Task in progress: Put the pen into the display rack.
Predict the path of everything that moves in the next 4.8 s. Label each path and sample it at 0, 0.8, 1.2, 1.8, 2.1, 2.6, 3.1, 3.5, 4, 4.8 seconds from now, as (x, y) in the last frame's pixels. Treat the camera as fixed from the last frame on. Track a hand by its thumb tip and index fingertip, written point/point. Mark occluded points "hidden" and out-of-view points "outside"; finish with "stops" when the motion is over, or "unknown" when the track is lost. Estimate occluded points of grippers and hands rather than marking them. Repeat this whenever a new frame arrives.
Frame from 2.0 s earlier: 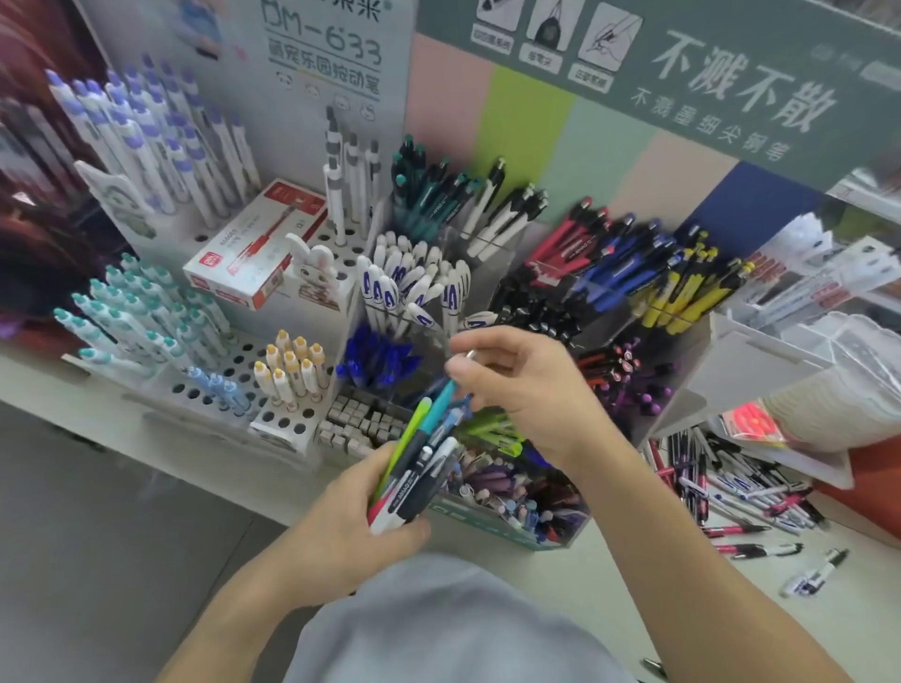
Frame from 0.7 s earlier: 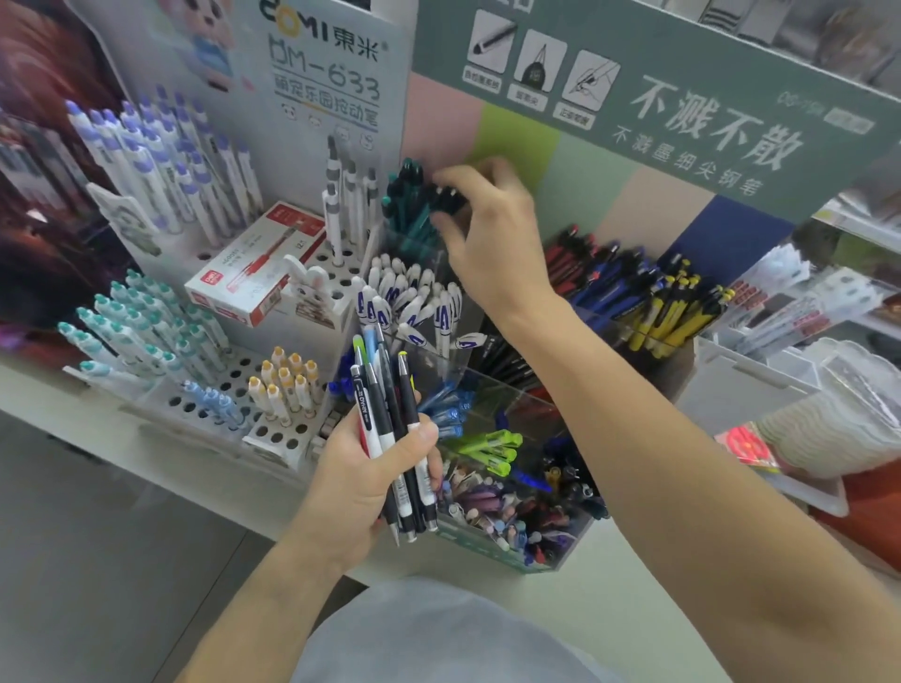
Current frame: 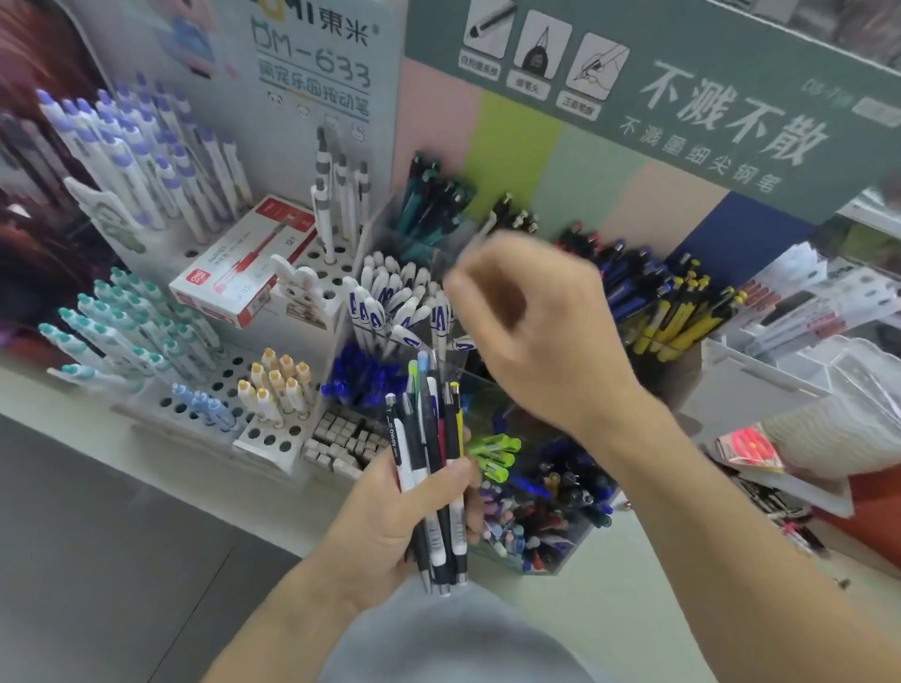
bunch of assorted colored pens: (429, 476) (546, 586) (565, 603) (578, 605) (592, 576) (605, 577) (581, 568) (597, 573) (599, 550) (583, 529)
black-and-white click pens: hidden (595, 621) (612, 617) (674, 544) (678, 530) (687, 574) (706, 599) (701, 576) (738, 551) (716, 559)
yellow click pen: (458, 423) (579, 544) (596, 581) (615, 581) (625, 580) (631, 594) (608, 548) (615, 543) (625, 535) (609, 526)
red-and-black click pens: hidden hidden hidden hidden (576, 560) (589, 564) (591, 552) (612, 565) (605, 534) (592, 529)
light blue pen: (422, 387) (549, 503) (562, 518) (585, 533) (596, 541) (605, 555) (574, 553) (592, 556) (585, 525) (576, 512)
left hand: (478, 472)/(473, 467) (597, 596)/(584, 575) (615, 579)/(601, 579) (617, 609)/(611, 595) (663, 615)/(615, 575) (641, 568)/(632, 536) (646, 573)/(588, 574) (659, 603)/(609, 586) (654, 559)/(610, 554) (650, 547)/(598, 542)
right hand: (459, 276)/(465, 292) (592, 597)/(594, 602) (597, 632)/(607, 607) (597, 555)/(618, 540) (628, 517)/(633, 521) (633, 540)/(640, 520) (700, 552)/(702, 550) (726, 536)/(705, 527) (755, 566)/(729, 573) (690, 551)/(645, 576)

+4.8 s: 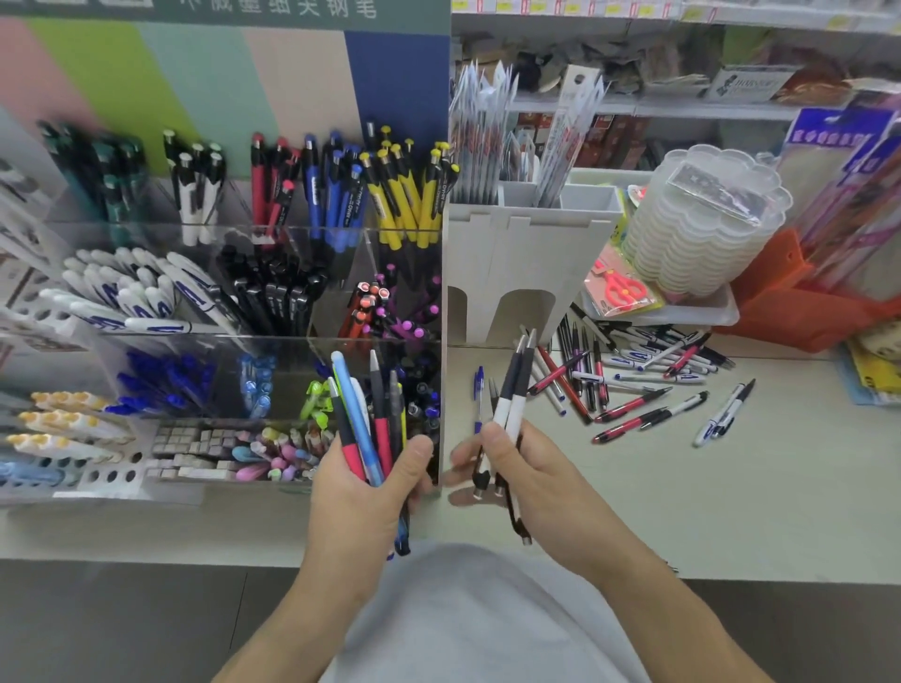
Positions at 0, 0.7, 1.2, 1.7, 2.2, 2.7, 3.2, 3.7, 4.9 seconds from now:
bunch of assorted colored pens: (372, 444) (256, 413) (132, 402) (105, 365) (120, 376) (130, 397) (171, 413) (279, 398) (363, 465)
black-and-white click pens: (508, 420) (389, 437) (295, 381) (155, 151) (161, 194) (110, 188) (91, 177) hidden hidden
yellow click pen: (401, 430) (289, 393) (175, 377) (135, 339) (152, 351) (161, 370) (197, 377) (428, 151) hidden
red-and-black click pens: (383, 439) (271, 414) (155, 387) (108, 347) (125, 350) (134, 373) (170, 381) (296, 362) (434, 459)
white pen with blue logo: (360, 411) (223, 380) (101, 381) hidden hidden hidden (150, 359) (275, 341) (379, 444)
lime green pen: hidden hidden hidden hidden hidden hidden hidden (257, 305) (373, 464)
light blue pen: (360, 430) (234, 417) (83, 418) (77, 372) (96, 376) (103, 395) (144, 406) (262, 379) (340, 459)
slim black pen: hidden hidden hidden hidden (171, 428) (161, 442) (181, 466) (289, 439) (354, 498)
left hand: (428, 435)/(412, 447) (356, 385)/(319, 385) (240, 349)/(234, 355) (152, 327)/(176, 353) (166, 335)/(185, 372) (162, 365)/(208, 403) (217, 399)/(233, 395) (322, 379)/(332, 364) (425, 511)/(450, 513)
right hand: (482, 422)/(466, 461) (440, 442)/(434, 448) (358, 337)/(342, 353) (182, 108)/(177, 104) (153, 202)/(163, 135) (85, 198)/(93, 155) (153, 305)/(175, 313) (446, 117)/(474, 79) (403, 352)/(400, 371)

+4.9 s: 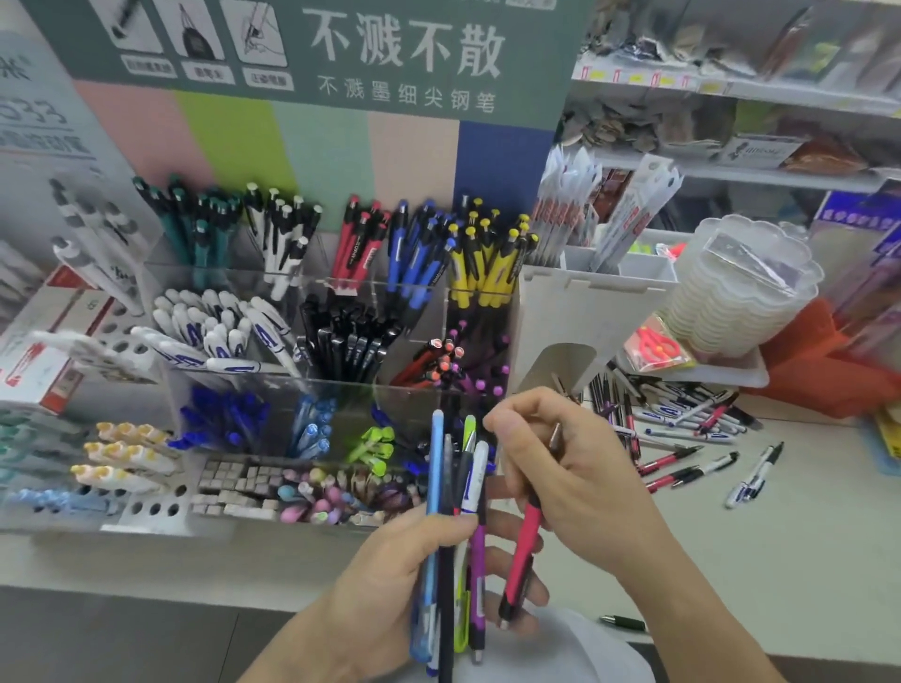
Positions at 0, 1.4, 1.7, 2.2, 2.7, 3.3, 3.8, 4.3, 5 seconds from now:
bunch of assorted colored pens: (453, 528) (437, 524) (406, 497) (306, 438) (219, 404) (299, 451) (362, 489) (377, 510) (243, 482)
red-and-black click pens: (528, 528) (492, 486) (460, 453) (408, 484) (409, 246) (311, 244) hidden hidden hidden
white pen with blue logo: (469, 507) (463, 495) (431, 468) (331, 415) (230, 373) (320, 439) (431, 454) (430, 469) (275, 346)
lime green pen: (463, 528) (446, 488) (415, 461) (311, 409) (212, 383) (302, 443) (373, 481) (386, 481) (236, 462)
light blue pen: (431, 521) (409, 487) (377, 470) (267, 417) (172, 400) (257, 416) (336, 450) (357, 491) (217, 481)
purple click pen: (477, 577) hidden hidden hidden hidden hidden (390, 528) (396, 563) (274, 497)
slim black pen: (446, 563) (427, 552) (399, 519) (307, 467) (238, 430) (293, 473) (354, 518) (375, 538) (258, 515)
left hand: (522, 582)/(543, 585) (511, 523)/(501, 528) (476, 469)/(466, 500) (371, 425)/(375, 431) (281, 371)/(296, 364) (323, 402)/(373, 410) (406, 444)/(451, 435) (425, 481)/(450, 497) (281, 458)/(293, 418)
right hand: (494, 417)/(488, 434) (524, 402)/(517, 404) (449, 457)/(439, 470) (409, 485)/(410, 517) (436, 235)/(431, 234) (326, 278)/(339, 248) (434, 371)/(437, 350) (427, 398)/(447, 372) (268, 322)/(278, 301)

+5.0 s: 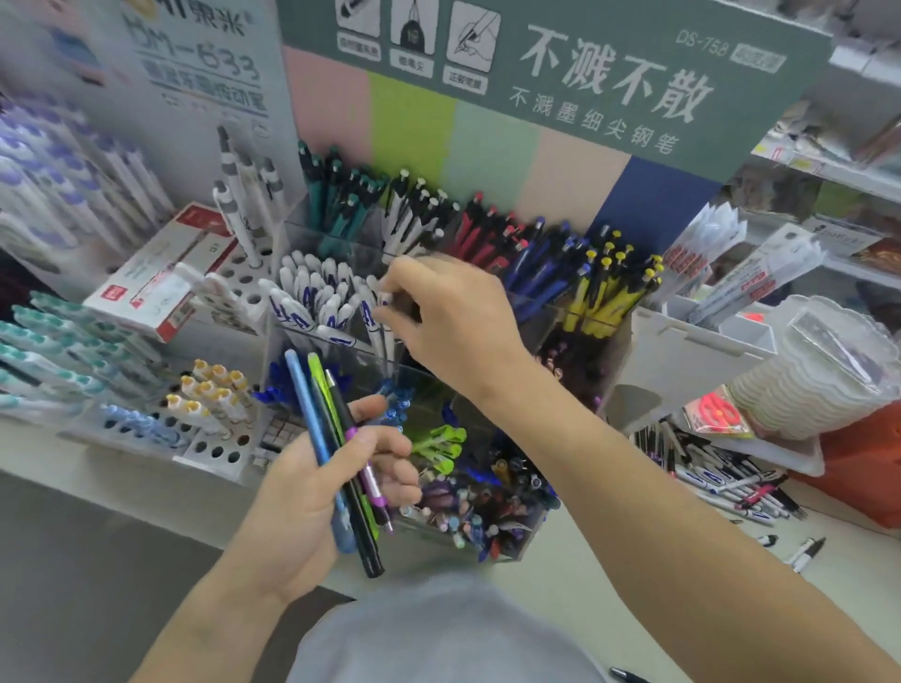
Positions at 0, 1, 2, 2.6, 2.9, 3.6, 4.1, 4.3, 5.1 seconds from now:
bunch of assorted colored pens: (341, 451) (389, 432) hidden hidden hidden hidden hidden hidden hidden
lime green pen: (338, 430) (410, 441) (465, 476) (448, 436) (481, 409) (430, 427) (448, 434) hidden hidden
light blue pen: (318, 444) (359, 416) (383, 444) (417, 469) (334, 386) (368, 413) hidden hidden hidden
purple click pen: (366, 472) hidden hidden hidden (300, 407) (317, 404) (375, 436) (396, 424) (534, 374)
slim black pen: (349, 486) (401, 448) (409, 448) (387, 485) (282, 408) (307, 392) (377, 465) (405, 467) (587, 426)
left hand: (381, 436)/(392, 400) (409, 402)/(407, 398) (438, 420)/(438, 454) (424, 472)/(412, 445) (341, 389)/(330, 384) (369, 407)/(351, 384) (377, 413)/(395, 393) (403, 411)/(414, 398) (542, 383)/(564, 357)
right hand: (384, 303)/(400, 286) (445, 483)/(468, 451) (447, 498)/(441, 489) (452, 450)/(429, 458) (491, 398)/(468, 407) (433, 442)/(436, 414) (405, 489)/(417, 459) (435, 471)/(421, 473) (617, 423)/(630, 405)

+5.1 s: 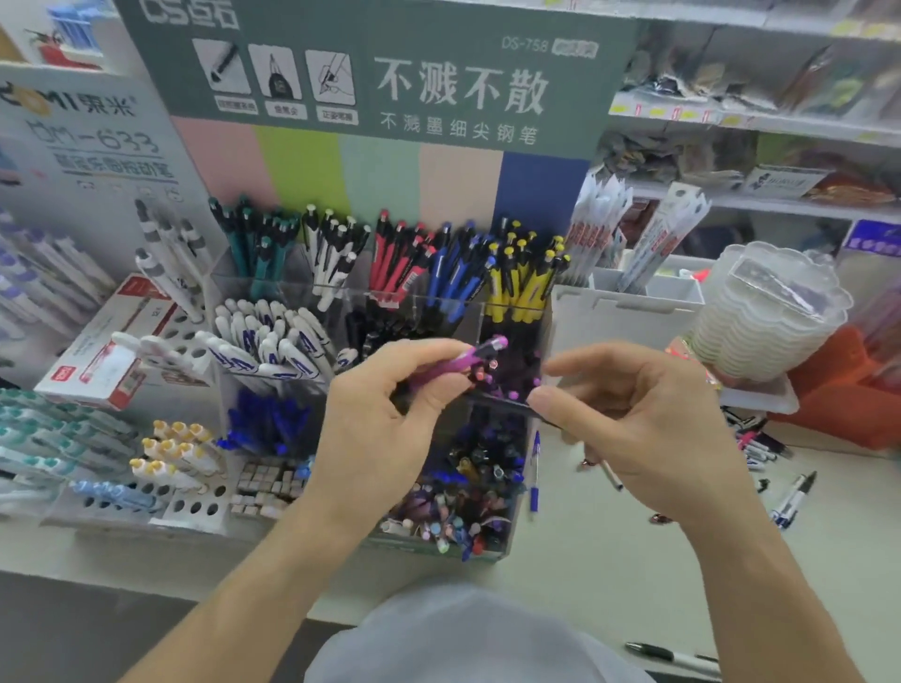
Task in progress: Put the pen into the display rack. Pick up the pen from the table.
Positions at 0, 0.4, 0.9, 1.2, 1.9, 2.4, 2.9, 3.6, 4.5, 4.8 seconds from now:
purple click pen: (450, 366) (508, 324) hidden hidden hidden hidden hidden hidden hidden hidden
slim black pen: (507, 404) (681, 295) (530, 279) (380, 333) hidden hidden hidden hidden hidden hidden
white pen with black grip: (676, 658) (676, 658) (676, 658) (676, 658) (676, 658) (684, 661) (799, 527) hidden hidden hidden
blue ballpoint pen: (535, 472) (535, 472) (535, 472) (535, 472) (535, 472) (535, 472) (568, 458) hidden hidden hidden
bunch of red, white and black pens: (746, 453) (746, 453) (746, 453) (746, 453) (746, 453) (746, 453) (746, 453) (755, 437) (775, 490) (782, 498)
purple-and-black pen: hidden hidden hidden hidden hidden hidden hidden hidden (620, 462) (612, 439)
left hand: (462, 374)/(474, 345) (522, 342)/(525, 320) (407, 351)/(385, 317) (408, 378)/(359, 308) (406, 348)/(402, 326) (610, 522)/(612, 511) (587, 436)/(562, 453) (625, 452)/(609, 455) (659, 529)/(647, 506) (650, 530)/(644, 505)
right hand: (532, 396)/(542, 377) (725, 335)/(732, 337) (576, 250)/(591, 220) (391, 322)/(392, 300) (595, 404)/(594, 397) (677, 662)/(665, 645) (777, 501)/(798, 506) (664, 456)/(652, 461) (641, 485)/(615, 502) (639, 504)/(624, 507)

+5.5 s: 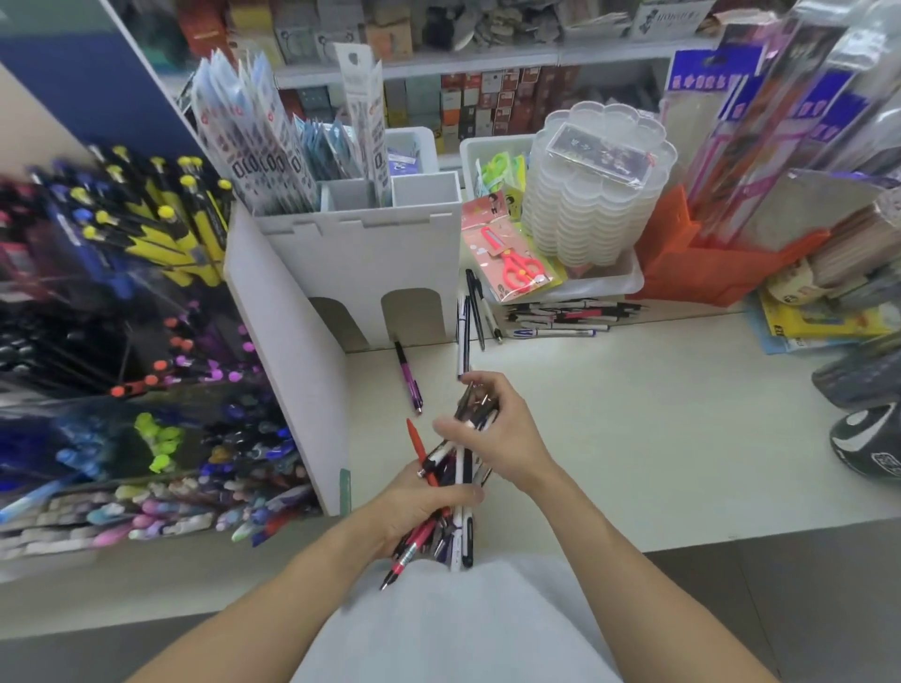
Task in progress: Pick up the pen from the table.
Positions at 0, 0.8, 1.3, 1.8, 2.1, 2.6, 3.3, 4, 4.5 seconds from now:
bunch of red, white and black pens: (448, 486) (444, 458) (459, 461) (467, 472) (453, 464) (451, 482) (398, 497) (341, 552) (363, 534)
white pen with black ends: hidden (592, 382) (479, 433) hidden hidden hidden hidden hidden hidden
slim white pens: hidden hidden hidden hidden hidden hidden (428, 427) (418, 440) (466, 443)
left hand: (489, 505)/(474, 487) (468, 475)/(463, 454) (485, 454)/(486, 439) (500, 498)/(500, 478) (484, 496)/(482, 478) (479, 518)/(477, 501) (453, 504)/(457, 482) (428, 538)/(438, 503) (431, 528)/(433, 496)
right hand: (439, 416)/(462, 379) (580, 354)/(590, 344) (474, 424)/(443, 424) (440, 433)/(467, 351) (433, 415)/(455, 353) (431, 440)/(453, 395) (435, 457)/(440, 431) (419, 395)/(411, 386) (420, 379)/(423, 402)

